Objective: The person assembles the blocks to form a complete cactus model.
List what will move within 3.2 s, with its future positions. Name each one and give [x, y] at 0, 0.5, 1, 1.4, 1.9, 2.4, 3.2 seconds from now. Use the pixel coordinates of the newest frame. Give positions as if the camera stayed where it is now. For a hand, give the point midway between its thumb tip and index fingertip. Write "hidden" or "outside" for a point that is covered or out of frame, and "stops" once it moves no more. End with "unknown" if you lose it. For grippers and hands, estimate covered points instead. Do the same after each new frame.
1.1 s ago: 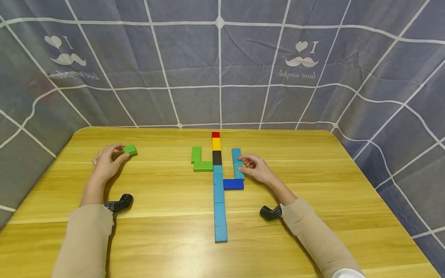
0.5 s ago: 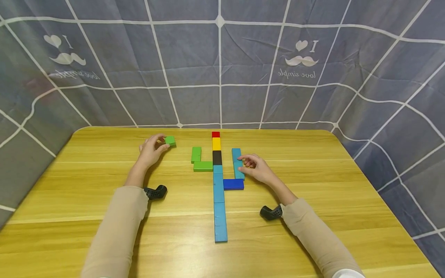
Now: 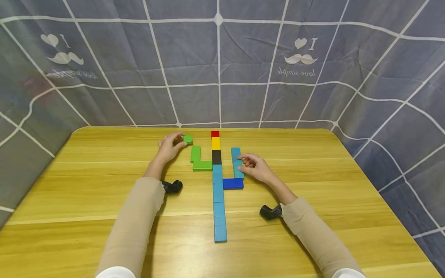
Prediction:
small green block: [188, 140] [195, 140] stops

